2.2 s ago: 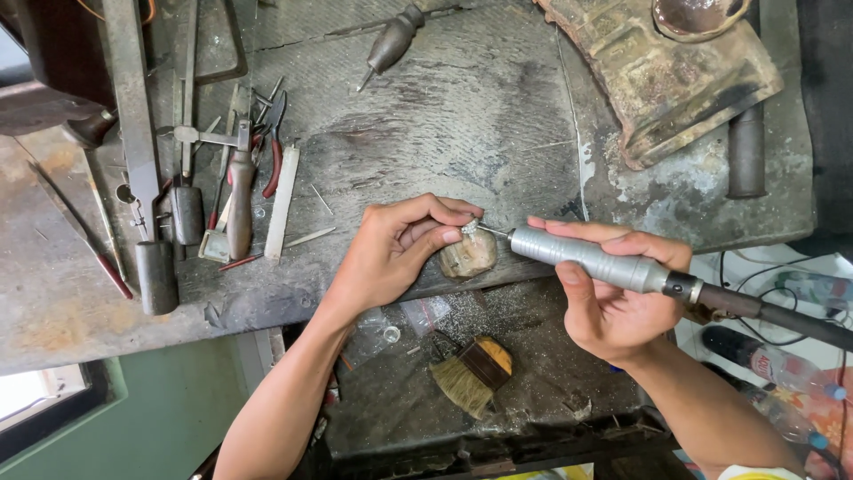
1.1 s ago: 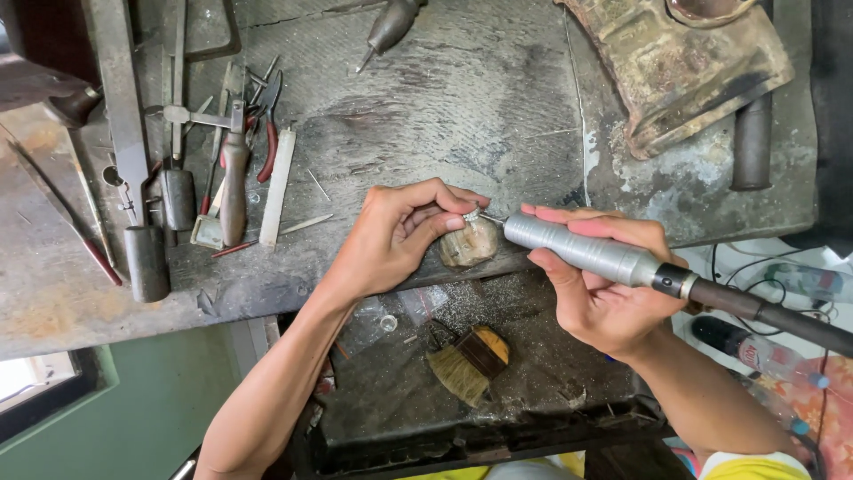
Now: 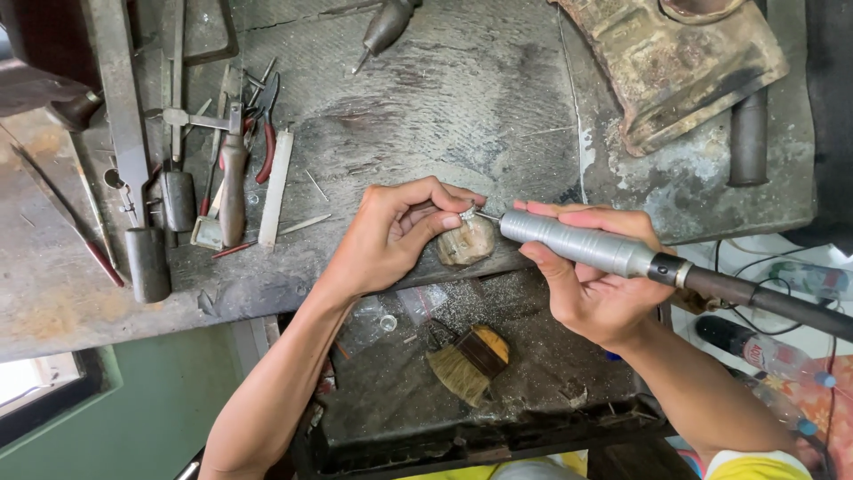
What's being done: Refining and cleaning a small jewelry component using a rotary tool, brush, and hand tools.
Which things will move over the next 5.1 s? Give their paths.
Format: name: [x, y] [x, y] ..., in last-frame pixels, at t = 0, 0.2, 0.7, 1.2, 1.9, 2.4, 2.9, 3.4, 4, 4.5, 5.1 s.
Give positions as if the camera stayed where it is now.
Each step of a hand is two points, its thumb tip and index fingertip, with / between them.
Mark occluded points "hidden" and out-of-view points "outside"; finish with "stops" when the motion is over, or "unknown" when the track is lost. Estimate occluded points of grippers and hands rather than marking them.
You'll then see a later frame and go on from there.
silver rotary tool handpiece: [581, 245] [582, 245] [597, 248] [590, 247] [580, 248] [582, 250] [595, 252] [582, 250] [581, 245] [633, 242] [633, 200]
small twist drill bit: [485, 215] [486, 215] [494, 215] [489, 215] [485, 215] [486, 218] [492, 215] [486, 216] [486, 217] [517, 206] [526, 171]
left hand: [459, 217]/[456, 223] [460, 217]/[455, 224] [458, 217]/[460, 217] [459, 219]/[460, 217] [459, 217]/[453, 225] [460, 219]/[455, 226] [456, 216]/[461, 216] [460, 221]/[460, 221] [460, 219]/[458, 224] [458, 215]/[463, 216] [450, 218]/[446, 193]
right hand: [528, 247]/[571, 218] [527, 245]/[571, 218] [545, 247]/[597, 229] [537, 249]/[586, 227] [522, 248]/[567, 221] [522, 251]/[563, 223] [536, 252]/[587, 229] [524, 250]/[570, 225] [521, 250]/[563, 221] [570, 239]/[626, 214] [587, 197]/[636, 181]

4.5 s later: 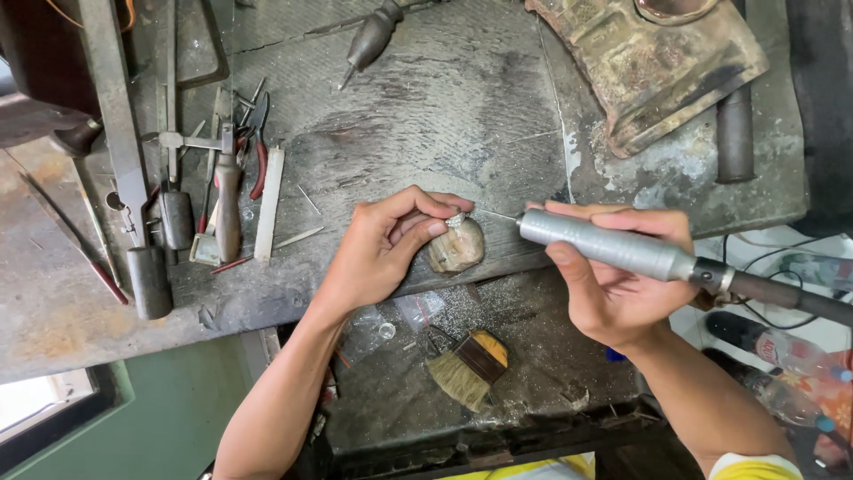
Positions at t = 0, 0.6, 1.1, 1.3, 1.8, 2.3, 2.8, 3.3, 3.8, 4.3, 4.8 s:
silver ring: [454, 221] [442, 212] [424, 206] [424, 205] [427, 206] [426, 226] [411, 332] [408, 358] [416, 359] [409, 360] [420, 364]
silver rotary tool handpiece: [608, 247] [610, 204] [604, 196] [605, 196] [605, 196] [693, 111] [654, 58] stops
yellow-handled brush: [469, 368] [469, 368] [469, 368] [469, 368] [469, 368] [469, 368] [469, 368] [463, 392] [491, 350] [475, 346] [519, 177]
small twist drill bit: [496, 215] [506, 180] [506, 177] [506, 177] [505, 175] [582, 84] [563, 23] stops
left hand: [444, 224]/[449, 225] [435, 228]/[429, 204] [410, 206]/[419, 194] [407, 202]/[416, 195] [411, 202]/[427, 192] [431, 242]/[428, 222] [429, 346]/[421, 324] [422, 360]/[419, 348] [426, 364]/[426, 349] [422, 364]/[421, 350] [434, 370]/[424, 369]
right hand: [551, 245]/[603, 218] [567, 203]/[614, 185] [565, 199]/[612, 179] [564, 199]/[612, 179] [565, 199]/[612, 178] [717, 124]/[702, 125] [501, 391]/[497, 327] [474, 406]/[489, 389] [509, 357]/[510, 345] [498, 365]/[493, 346] [569, 182]/[540, 170]

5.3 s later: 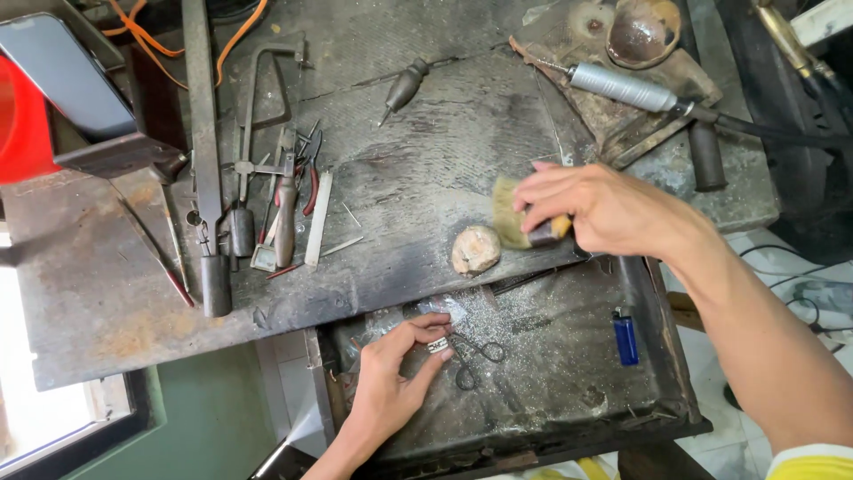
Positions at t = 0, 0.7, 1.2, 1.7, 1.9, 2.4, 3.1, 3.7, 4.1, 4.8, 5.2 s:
silver ring: [437, 344] [438, 335] [435, 328] [443, 312] [446, 301] [423, 259] [433, 344] [416, 348] [424, 347] [418, 348] [440, 337]
yellow-handled brush: [529, 217] [550, 254] [546, 261] [548, 223] [514, 117] [534, 255] [545, 189] [406, 240] [393, 224] [429, 313] [496, 341]
left hand: [450, 351]/[439, 341] [449, 342]/[446, 327] [445, 334]/[442, 321] [453, 316]/[452, 302] [458, 307]/[457, 293] [430, 263]/[420, 256] [433, 348]/[440, 333] [423, 351]/[423, 340] [428, 353]/[430, 345] [423, 354]/[421, 344] [442, 340]/[447, 325]
right hand: [582, 209]/[517, 229] [596, 257]/[561, 242] [579, 284]/[558, 259] [581, 232]/[564, 213] [546, 144]/[523, 112] [576, 275]/[529, 254] [561, 207]/[553, 164] [435, 265]/[381, 230] [449, 258]/[362, 230] [495, 336]/[453, 321] [538, 334]/[533, 315]

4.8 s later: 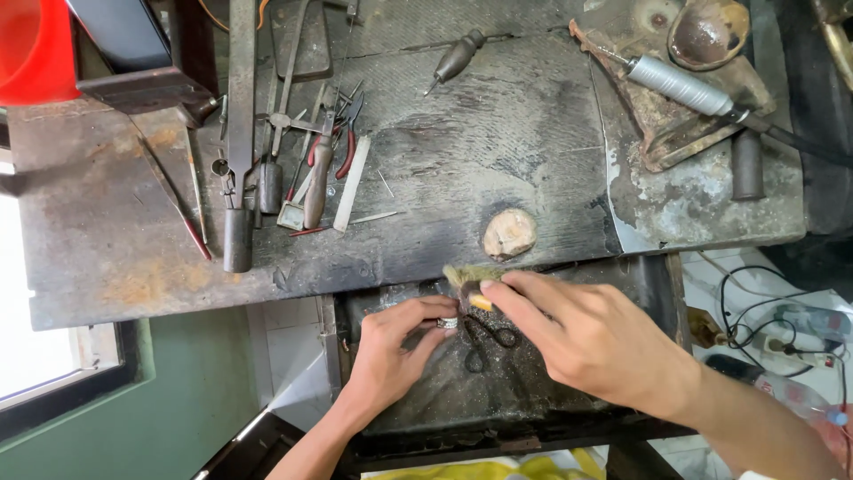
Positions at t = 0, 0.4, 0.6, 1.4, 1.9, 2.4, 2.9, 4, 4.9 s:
silver ring: [449, 323] [472, 314] [482, 303] [494, 288] [494, 296] [477, 258] [461, 222] stops
silver rotary tool handpiece: [682, 85] [682, 85] [682, 85] [682, 85] [682, 85] [682, 85] [682, 85] [555, 282] [554, 296]
yellow-handled brush: [475, 287] [532, 323] [564, 308] [607, 269] [546, 295] [532, 292] [536, 119] stops
red-handled pliers: [345, 132] [345, 132] [345, 132] [345, 132] [345, 132] [345, 132] [345, 132] [345, 132] [360, 141]
left hand: [453, 329]/[453, 319] [475, 316]/[482, 303] [493, 312]/[497, 297] [512, 294]/[508, 277] [513, 306]/[506, 273] [511, 303]/[504, 272] [475, 226]/[473, 216] [500, 295]/[490, 304] [501, 305]/[487, 320]
right hand: [536, 317]/[497, 298] [572, 321]/[575, 300] [577, 312]/[578, 296] [616, 289]/[680, 257] [607, 313]/[624, 298] [596, 302]/[599, 296] [576, 152]/[604, 92] [560, 294]/[555, 231] [384, 115]/[369, 114]

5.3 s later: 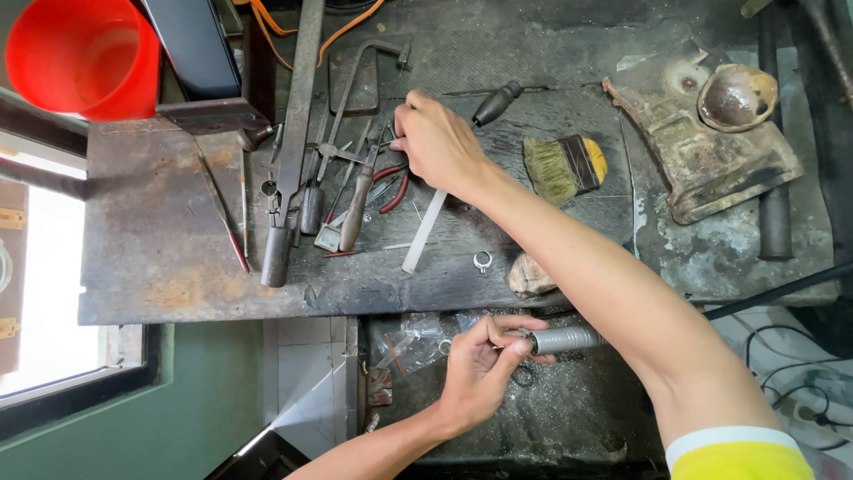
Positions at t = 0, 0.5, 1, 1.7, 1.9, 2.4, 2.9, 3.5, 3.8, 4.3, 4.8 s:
silver rotary tool handpiece: [566, 340] [594, 305] [633, 342] [641, 317] [643, 325] [632, 322] [624, 334] [594, 321] [638, 263] [626, 255] [625, 255]
metal chuck key: [388, 143] [508, 202] [653, 273] [640, 348] [607, 351] [593, 351] [582, 333] [571, 314] [632, 244] [617, 240] [618, 237]
small twist drill bit: hidden [515, 306] [549, 357] [548, 322] [556, 335] hidden hidden [521, 322] hidden hidden hidden
left hand: [525, 341]/[508, 356] [539, 321]/[535, 301] [595, 360]/[603, 320] [569, 336]/[563, 317] [572, 342]/[565, 333] [565, 340]/[554, 343] [550, 332]/[547, 332] [534, 323]/[531, 326] [434, 242]/[431, 244] [418, 216]/[428, 213] [415, 224]/[412, 219]
right hand: [398, 144]/[406, 139] [558, 193]/[547, 177] [679, 274]/[671, 263] [663, 355]/[664, 342] [623, 365]/[631, 349] [598, 368]/[594, 346] [567, 385]/[573, 325] [579, 336]/[566, 320] [615, 270]/[625, 252] [613, 259]/[608, 241] [611, 259]/[606, 242]

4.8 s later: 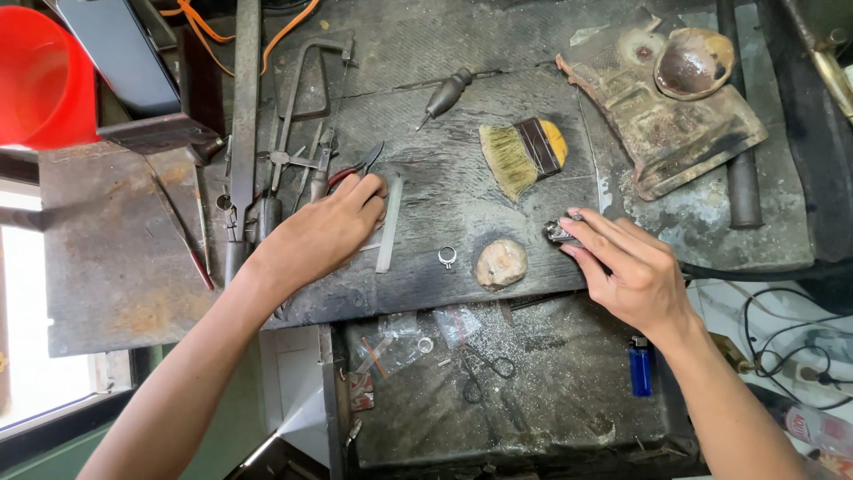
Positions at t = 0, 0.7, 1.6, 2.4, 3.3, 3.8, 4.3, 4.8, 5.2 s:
silver rotary tool handpiece: [576, 237] [572, 231] [563, 238] [551, 273] [553, 283] [550, 280] [543, 290] [571, 289] [564, 281]
metal chuck key: [569, 219] [569, 215] [561, 220] hidden hidden [575, 272] [538, 297] [522, 292] [526, 291]
thin metal burr bit: hidden hidden [370, 224] [491, 270] [501, 277] hidden hidden hidden hidden
left hand: [370, 223]/[367, 218] [373, 220]/[374, 205] [355, 234]/[363, 223] [471, 267]/[477, 258] [515, 294]/[505, 258] [518, 292]/[507, 270] [520, 303]/[514, 283] [524, 307]/[519, 286] [507, 292]/[507, 284]
right hand: [566, 241]/[558, 225] [567, 243]/[560, 224] [560, 248]/[554, 230] [541, 281]/[538, 256] [545, 291]/[541, 268] [580, 285]/[576, 272] [553, 305]/[553, 291] [550, 313]/[538, 290] [547, 330]/[529, 308]

